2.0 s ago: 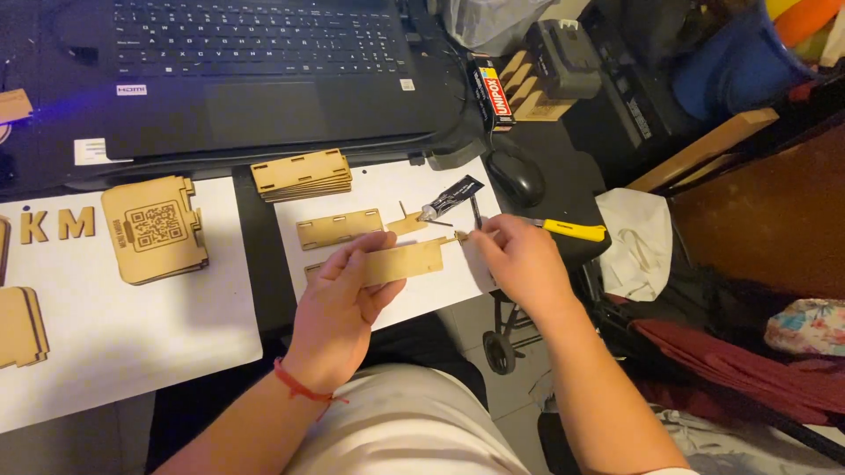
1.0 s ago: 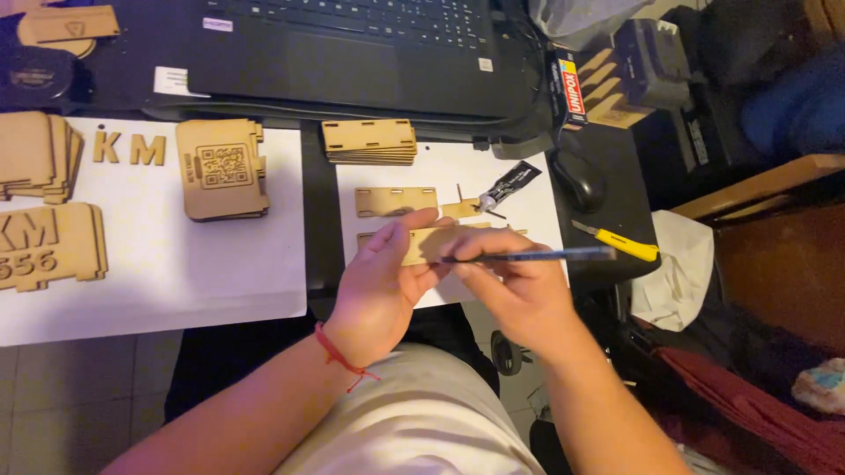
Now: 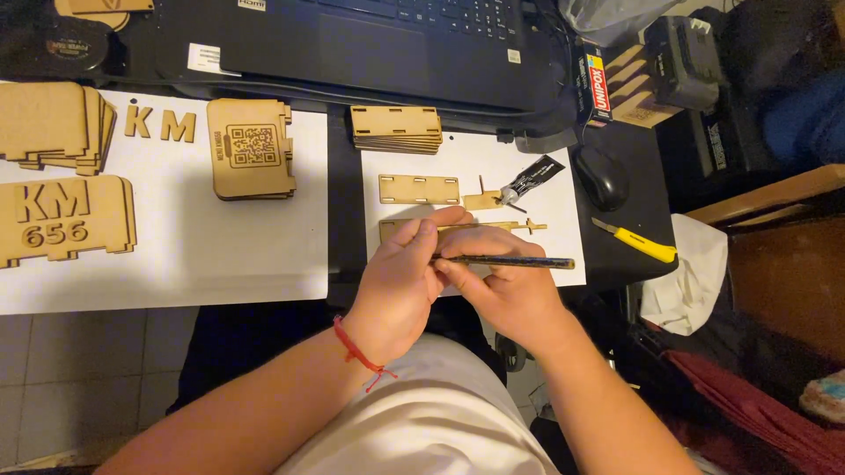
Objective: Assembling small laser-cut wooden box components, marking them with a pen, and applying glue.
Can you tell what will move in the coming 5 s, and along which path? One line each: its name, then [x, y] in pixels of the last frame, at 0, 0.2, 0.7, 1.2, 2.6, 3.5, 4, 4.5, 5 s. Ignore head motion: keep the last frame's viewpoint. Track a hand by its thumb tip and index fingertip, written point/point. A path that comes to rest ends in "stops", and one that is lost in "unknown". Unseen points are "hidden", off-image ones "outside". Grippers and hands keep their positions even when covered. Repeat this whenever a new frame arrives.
slotted rectangular wooden panel: [446, 239] [443, 236] [444, 236] [453, 238] [434, 241] [437, 238] [434, 237] [436, 224] [445, 221]
black pen: [507, 261] [523, 248] [510, 263] [564, 217] [529, 240] [539, 238] [533, 244] [592, 220] [570, 183]
left hand: [430, 223]/[457, 210] [426, 218]/[456, 204] [424, 219]/[454, 205] [417, 216]/[444, 199] [398, 218]/[432, 207] [392, 217]/[427, 209] [390, 213]/[423, 206] [382, 209]/[412, 200] [379, 204]/[420, 198]
right hand: [439, 262]/[443, 257] [449, 256]/[455, 248] [441, 258]/[449, 252] [492, 224]/[497, 218] [466, 250]/[469, 245] [464, 250]/[468, 245] [474, 243]/[479, 239] [537, 218]/[539, 224] [488, 209]/[522, 235]

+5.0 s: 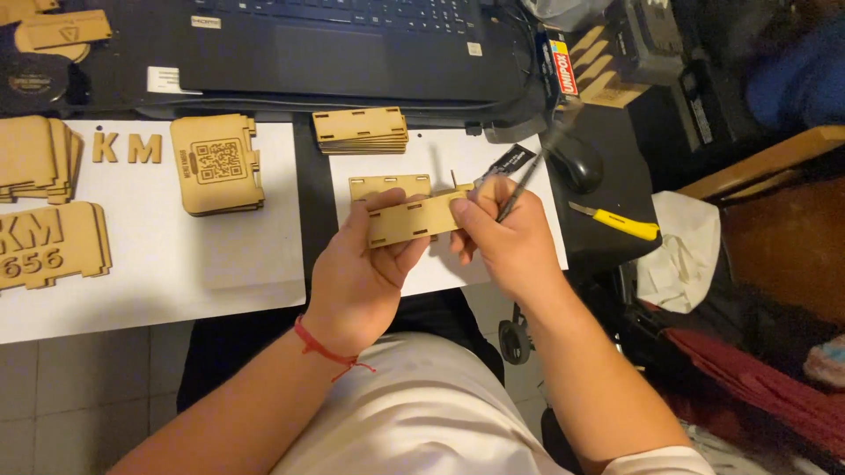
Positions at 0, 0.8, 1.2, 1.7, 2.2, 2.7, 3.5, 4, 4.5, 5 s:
slotted rectangular wooden panel: [417, 218] [643, 251] [631, 272] [612, 206] [399, 244] [366, 247] [532, 206] [608, 235] [689, 267] [532, 191]
black pen: [533, 169] [753, 266] [740, 292] [746, 254] [534, 235] [480, 238] [632, 251] [714, 296] [795, 346] [629, 244]
left hand: [353, 206]/[392, 198] outside outside outside [408, 248]/[409, 195] [328, 201]/[386, 193] [261, 180]/[284, 156] [314, 209]/[299, 224] outside [554, 167]/[551, 161]
right hand: [457, 202]/[492, 224] [665, 250]/[670, 281] [658, 273]/[661, 296] [644, 219]/[669, 252] [439, 241]/[467, 268] [417, 255]/[437, 287] [541, 236]/[564, 269] [621, 259]/[634, 295] [694, 292]/[703, 325] [546, 225]/[575, 251]

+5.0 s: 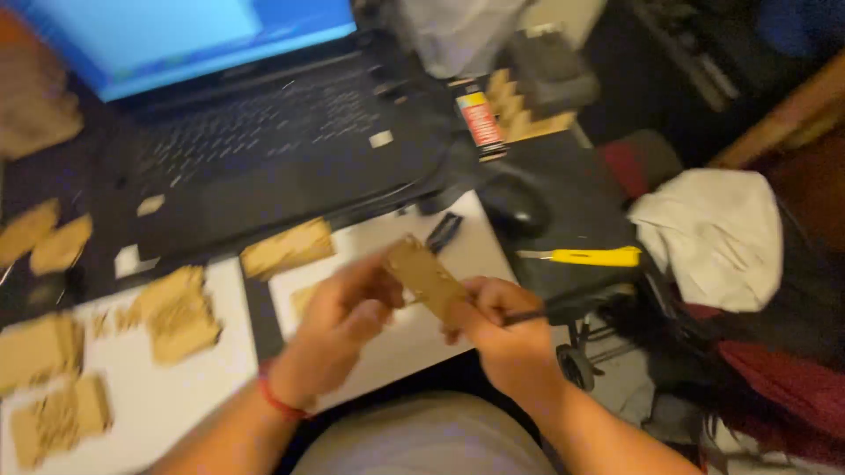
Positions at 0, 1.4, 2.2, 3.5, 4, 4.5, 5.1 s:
slotted rectangular wooden panel: [428, 281] [219, 364] [218, 362] [226, 360] [227, 358] [236, 350] [230, 356]
black pen: [544, 313] [331, 422] [320, 433] [320, 417] [321, 410] [326, 425] [307, 398]
left hand: [381, 291]/[418, 260] [192, 371]/[255, 340] [195, 366]/[246, 342] [209, 356]/[244, 337] [209, 356]/[252, 335] [210, 347]/[251, 330] [202, 347]/[229, 320]
right hand: [450, 311]/[487, 333] [274, 403]/[276, 394] [267, 407]/[267, 401] [263, 388]/[266, 384] [262, 386]/[265, 380] [268, 385]/[270, 385] [288, 378]/[278, 366]

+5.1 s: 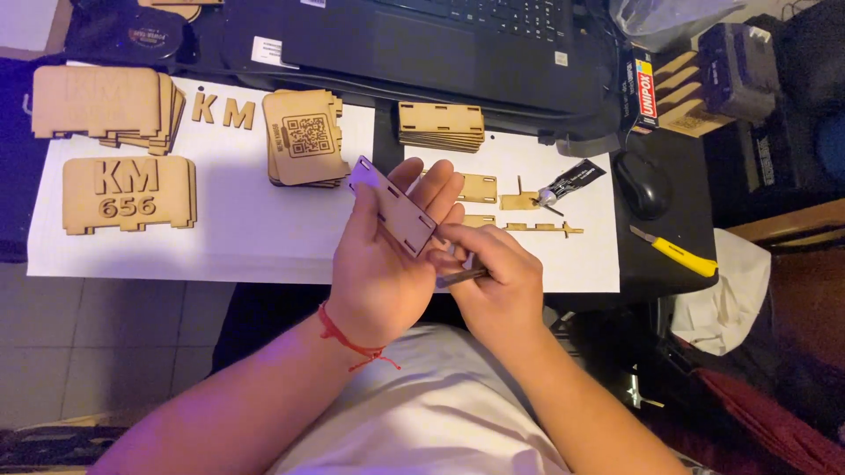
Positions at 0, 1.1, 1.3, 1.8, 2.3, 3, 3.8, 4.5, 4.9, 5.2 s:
slotted rectangular wooden panel: [392, 206] [422, 206] [391, 203] [403, 200] [558, 241] [689, 331] [738, 427] [570, 371] [512, 299] [516, 177]
black pen: [459, 277] [658, 120] outside [752, 27] [633, 236] [761, 313] [611, 441] [608, 369] [544, 299] [539, 217]
left hand: [363, 184]/[413, 168] [380, 191]/[420, 189] [369, 215]/[404, 205] [392, 218]/[391, 269] [469, 282]/[481, 232] [500, 288]/[521, 269] [553, 307]/[528, 329] [451, 333]/[469, 324] [416, 287]/[425, 283] [421, 193]/[432, 188]
right hand: [441, 251]/[440, 235] [634, 112]/[621, 129] outside [688, 52]/[673, 53] [559, 224]/[554, 251] [651, 274]/[636, 290] [585, 337]/[587, 352] [559, 330]/[543, 344] [518, 287]/[506, 281] [520, 217]/[513, 199]

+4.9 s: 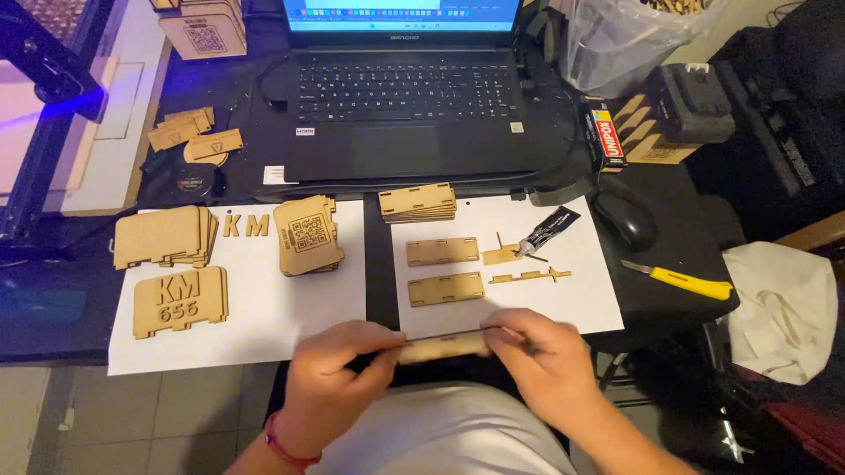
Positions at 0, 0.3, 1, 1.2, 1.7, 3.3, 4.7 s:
slotted rectangular wooden panel: [445, 347] [438, 258] [477, 227] [481, 222] [428, 193] stops
black pen: [522, 343] [504, 263] [570, 276] [571, 272] [455, 210] outside hidden
left hand: [395, 347]/[403, 342] [388, 265]/[393, 260] [379, 250]/[378, 248] [308, 283]/[320, 298] [268, 331]/[281, 337] outside [309, 397]/[305, 396]
right hand: [496, 335]/[485, 330] [491, 270]/[478, 256] [521, 245]/[524, 233] [520, 237]/[525, 224] [474, 213]/[454, 198] outside [448, 333]/[457, 299]

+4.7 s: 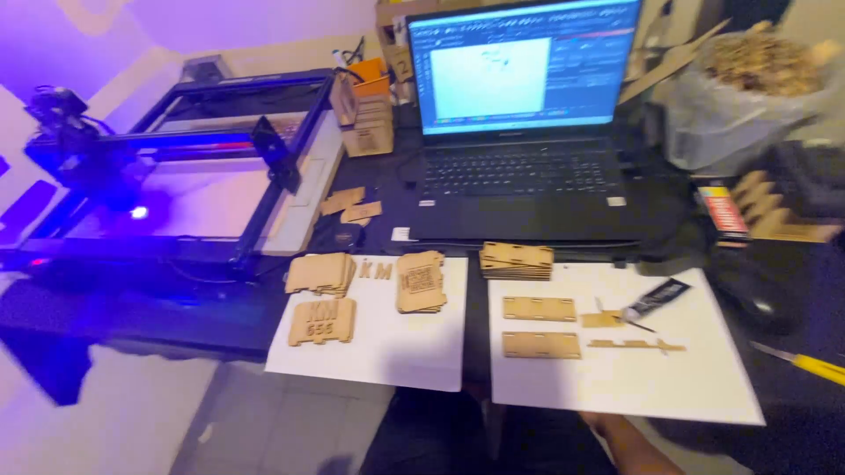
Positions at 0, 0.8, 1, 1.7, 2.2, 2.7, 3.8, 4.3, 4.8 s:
black pen: hidden hidden hidden outside [844, 293] [800, 287] [755, 279] [755, 279] hidden
black glue tube: [655, 300] [655, 300] [655, 300] [655, 300] [655, 300] [655, 300] [671, 306] [788, 315] [752, 361]
small flat wooden offcut: [602, 319] [602, 319] [602, 319] [602, 319] [602, 319] [602, 319] [602, 319] [599, 315] [575, 312]
left hand: [390, 457]/[386, 456] [392, 457]/[380, 434] [416, 436]/[392, 413] [457, 408]/[469, 404] [443, 433]/[427, 420] [465, 437]/[454, 440] [506, 350]/[505, 341] [580, 318]/[569, 320] [523, 307]/[526, 319]
right hand: [534, 412]/[545, 378] [430, 429]/[432, 401] [444, 398]/[445, 378] outside outside [832, 306]/outside [676, 314]/[662, 303] [778, 343]/[763, 328] [764, 407]/[758, 376]

